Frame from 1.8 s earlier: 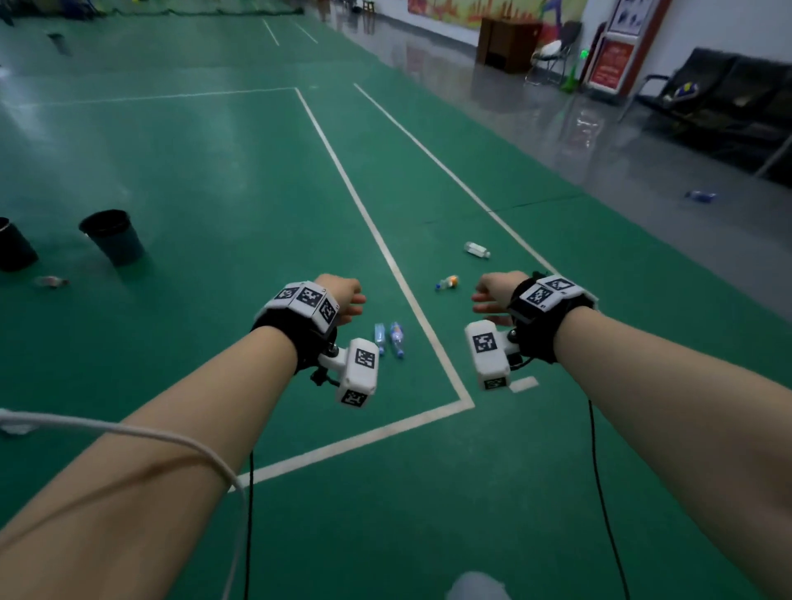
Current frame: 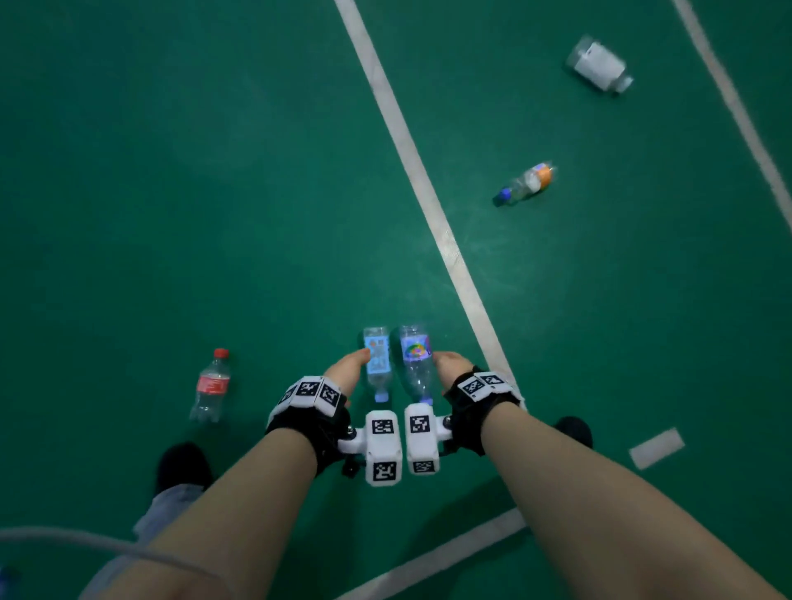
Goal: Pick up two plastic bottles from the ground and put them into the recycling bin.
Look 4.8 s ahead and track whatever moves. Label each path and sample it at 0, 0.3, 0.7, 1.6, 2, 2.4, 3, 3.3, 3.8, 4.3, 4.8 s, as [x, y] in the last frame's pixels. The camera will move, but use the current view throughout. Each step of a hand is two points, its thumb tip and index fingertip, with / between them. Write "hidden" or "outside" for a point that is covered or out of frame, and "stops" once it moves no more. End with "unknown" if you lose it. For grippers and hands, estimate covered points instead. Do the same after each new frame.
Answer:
clear bottle with light blue label: [377, 361] [376, 352] [405, 354] hidden hidden hidden hidden hidden hidden hidden hidden
clear bottle with colorful violet label: [417, 360] [415, 349] [442, 356] hidden hidden hidden hidden hidden hidden hidden hidden
left hand: [371, 355]/[367, 356] [382, 343]/[385, 349] [420, 345]/[420, 355] unknown
right hand: [433, 365]/[433, 365] [410, 357]/[404, 352] [437, 358]/[431, 342] unknown

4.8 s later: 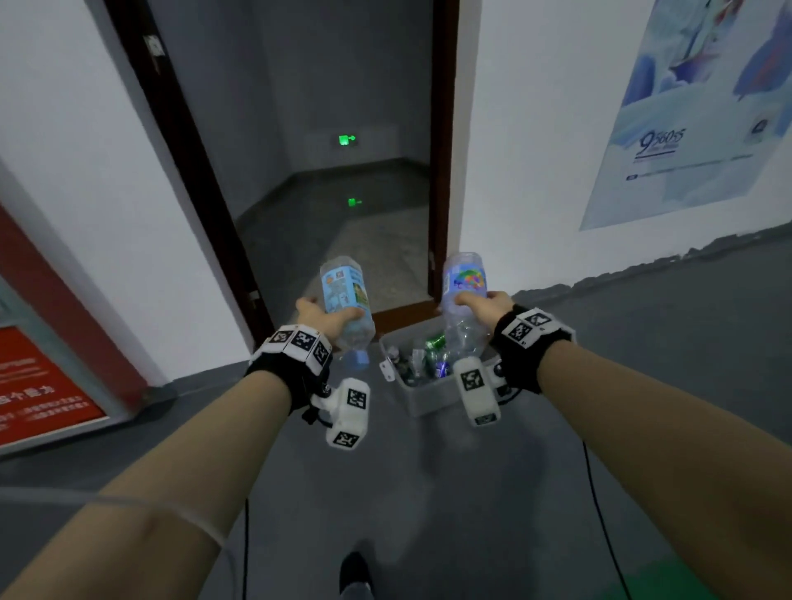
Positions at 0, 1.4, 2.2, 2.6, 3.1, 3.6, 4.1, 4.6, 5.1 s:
clear bottle with light blue label: [348, 306] [434, 299] [439, 291] [442, 283] hidden hidden hidden hidden hidden
left hand: [360, 310]/[311, 300] [438, 300]/[426, 302] [443, 290]/[427, 295] [446, 287]/[444, 292] [545, 271]/[543, 267] outside outside unknown
right hand: [445, 296]/[465, 304] [467, 302]/[475, 308] [473, 305]/[472, 306] [475, 296]/[474, 294] [570, 292]/[566, 296] outside unknown

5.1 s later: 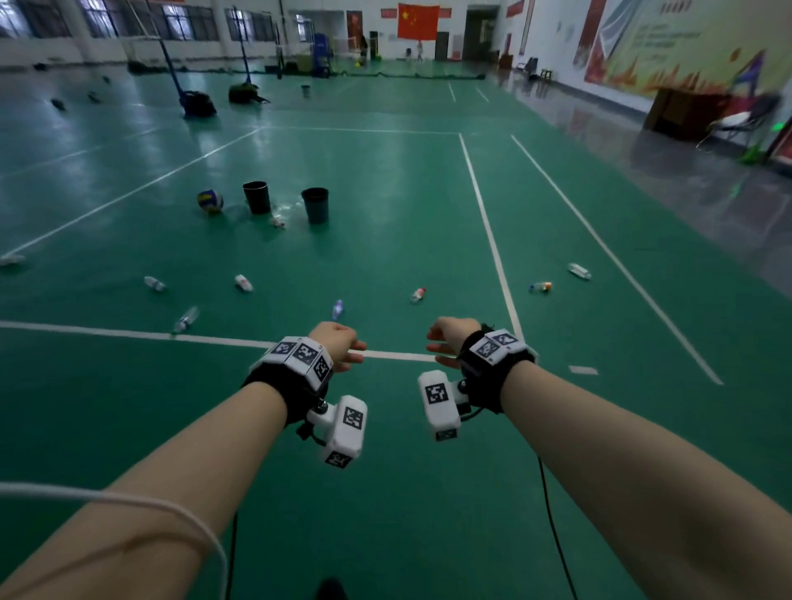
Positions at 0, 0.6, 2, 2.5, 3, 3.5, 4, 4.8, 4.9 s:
purple-tinted water bottle: [337, 309] [337, 309] [337, 309] [338, 302] [374, 290] [392, 288] [432, 208] [643, 88] [680, 85]
cola bottle with red cap and label: [418, 294] [418, 294] [418, 294] [418, 294] [417, 294] [417, 298] [456, 217] [683, 93] [718, 91]
left hand: [352, 333]/[360, 335] [309, 214]/[311, 212] [329, 272]/[335, 276] [341, 287]/[336, 295] [373, 279]/[374, 280] [390, 276]/[391, 277] [434, 197]/[435, 196] [634, 89]/[635, 82] [664, 87]/[666, 78]
right hand: [433, 327]/[429, 330] [389, 216]/[384, 215] [359, 269]/[355, 265] [377, 292]/[374, 290] [402, 291]/[404, 292] [412, 288]/[414, 291] [452, 204]/[463, 206] [648, 86]/[665, 88] [681, 80]/[698, 82]

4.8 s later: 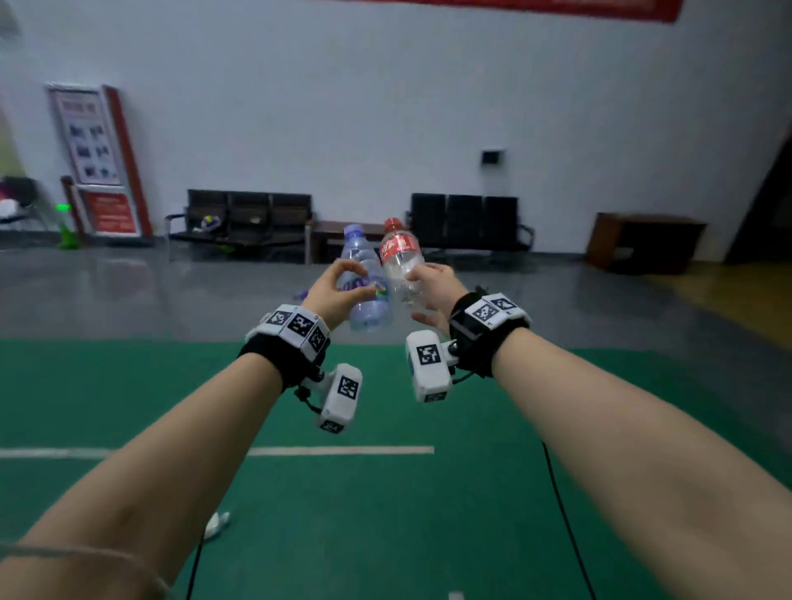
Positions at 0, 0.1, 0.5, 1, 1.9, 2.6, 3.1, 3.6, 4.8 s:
purple-tinted water bottle: [363, 280] [434, 251] [759, 299] outside outside outside outside outside outside
cola bottle with red cap and label: [402, 261] [472, 245] outside outside outside outside outside outside outside
left hand: [378, 294]/[368, 278] [445, 271]/[437, 255] [757, 320]/[755, 305] outside outside outside outside outside outside
right hand: [405, 277]/[415, 268] [472, 253]/[486, 248] outside outside outside outside outside outside unknown

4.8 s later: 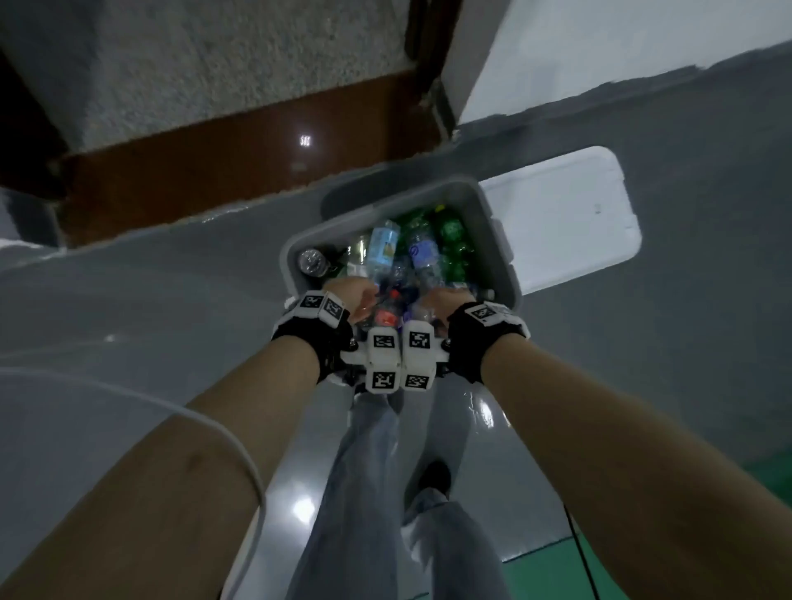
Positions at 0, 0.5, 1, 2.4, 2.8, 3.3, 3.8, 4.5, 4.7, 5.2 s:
left hand: [373, 291]/[374, 291] outside unknown

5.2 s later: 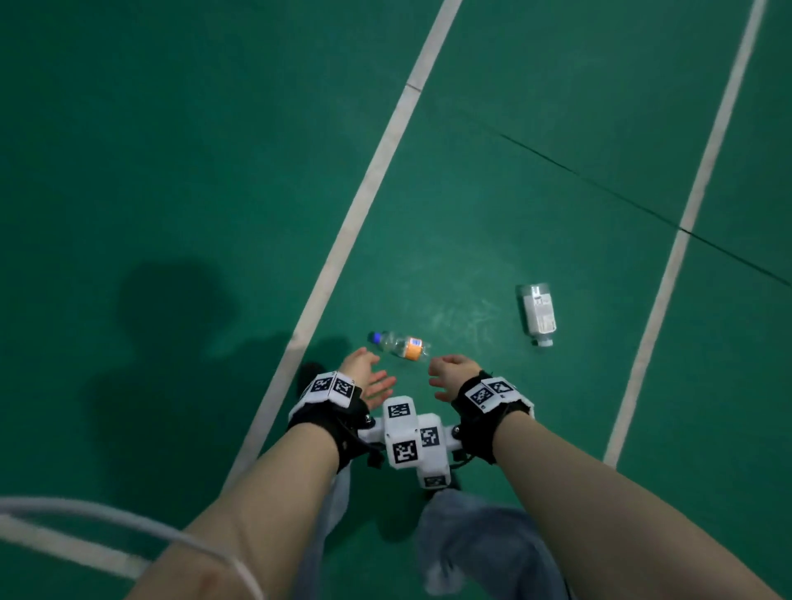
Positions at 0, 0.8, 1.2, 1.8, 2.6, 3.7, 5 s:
bottle with orange label and blue cap: [402, 345] [403, 342] [497, 310] [526, 314] hidden hidden hidden
left hand: [377, 362]/[368, 349] [415, 332]/[406, 333] [496, 311]/[500, 299] [521, 313]/[529, 302] unknown
right hand: [427, 362]/[427, 363] [482, 327]/[482, 330] [536, 312]/[556, 310] [551, 302]/[563, 320] unknown

